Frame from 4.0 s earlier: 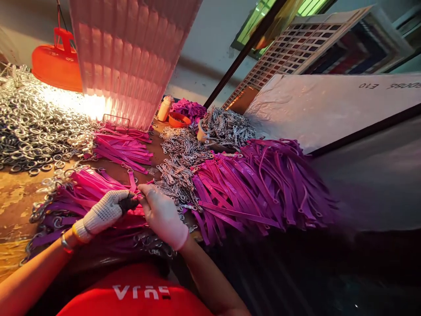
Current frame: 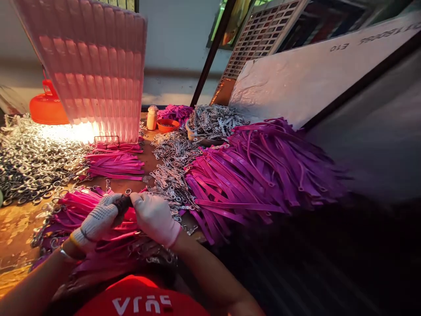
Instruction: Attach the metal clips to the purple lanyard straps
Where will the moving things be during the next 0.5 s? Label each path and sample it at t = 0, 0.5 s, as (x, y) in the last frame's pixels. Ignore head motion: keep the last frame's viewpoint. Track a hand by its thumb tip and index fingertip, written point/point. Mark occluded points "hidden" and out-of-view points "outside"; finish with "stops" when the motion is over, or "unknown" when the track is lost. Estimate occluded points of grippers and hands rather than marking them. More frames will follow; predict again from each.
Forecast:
purple lanyard strap: (118, 213) (119, 195)
left hand: (122, 212)/(127, 209) (129, 216)/(133, 218)

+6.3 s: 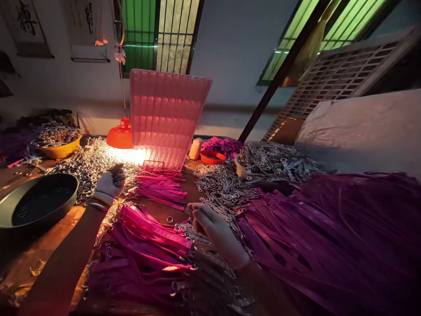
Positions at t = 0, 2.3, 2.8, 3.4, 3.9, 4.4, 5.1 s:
handful of metal hooks: (118, 174) hidden (161, 235) (179, 209) (172, 212) (166, 226) (162, 230)
metal clip: hidden (170, 210) (171, 224) (200, 213) (192, 213) (177, 220) (171, 222)
purple lanyard strap: hidden hidden hidden (162, 196) (154, 196) (159, 207) (154, 209)
right hand: (193, 208)/(186, 207) (170, 212)/(170, 205) (174, 224)/(176, 235) (204, 210)/(198, 210) (195, 215)/(189, 210) (180, 221)/(177, 218) (175, 234)/(179, 229)

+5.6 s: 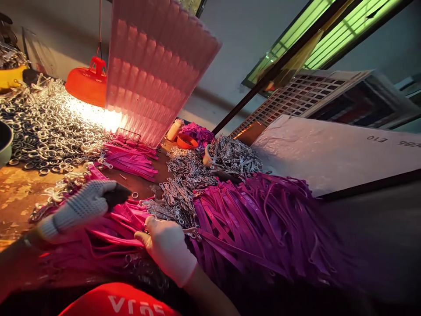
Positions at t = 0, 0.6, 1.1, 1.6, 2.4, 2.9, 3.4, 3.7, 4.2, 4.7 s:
handful of metal hooks: (113, 198) (122, 203) (128, 218) (122, 230) (129, 213) (127, 217) (150, 177) (149, 178) (125, 205) (124, 211)
metal clip: hidden (174, 185) (157, 189) (141, 204) (142, 197) (144, 203) (148, 199) (152, 197) (142, 195) (135, 201)
purple lanyard strap: hidden hidden hidden hidden hidden hidden (133, 166) (130, 164) (129, 179) (135, 181)
left hand: (122, 194)/(126, 196) (130, 188)/(136, 193) (138, 202)/(139, 208) (138, 218)/(140, 215) (142, 206)/(142, 207) (144, 204)/(138, 207) (159, 178)/(155, 177) (159, 178)/(154, 177) (136, 193)/(137, 198) (138, 209)/(132, 216)
right hand: (139, 236)/(149, 231) (177, 187)/(176, 185) (163, 192)/(160, 188) (144, 204)/(141, 195) (144, 201)/(142, 194) (143, 207)/(149, 213) (151, 201)/(145, 201) (156, 198)/(150, 192) (146, 199)/(141, 193) (138, 205)/(136, 197)

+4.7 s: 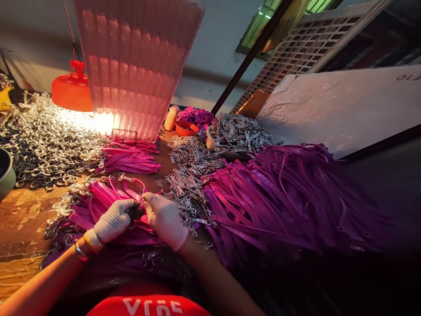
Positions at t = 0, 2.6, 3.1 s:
handful of metal hooks: (132, 215) (139, 214) (137, 221)
left hand: (144, 211)/(140, 218) (148, 214)/(152, 200) (145, 204)/(148, 203)
right hand: (145, 205)/(142, 198) (153, 197)/(145, 190) (152, 196)/(150, 187)

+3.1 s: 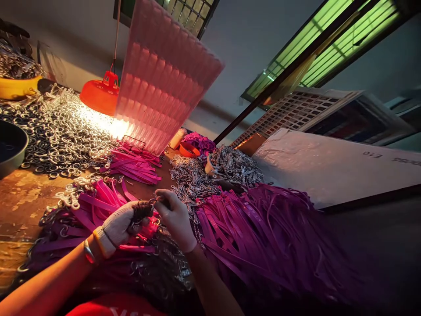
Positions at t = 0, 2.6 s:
left hand: (147, 209)/(150, 208) (157, 176)/(159, 180)
right hand: (156, 203)/(156, 194) (172, 199)/(166, 192)

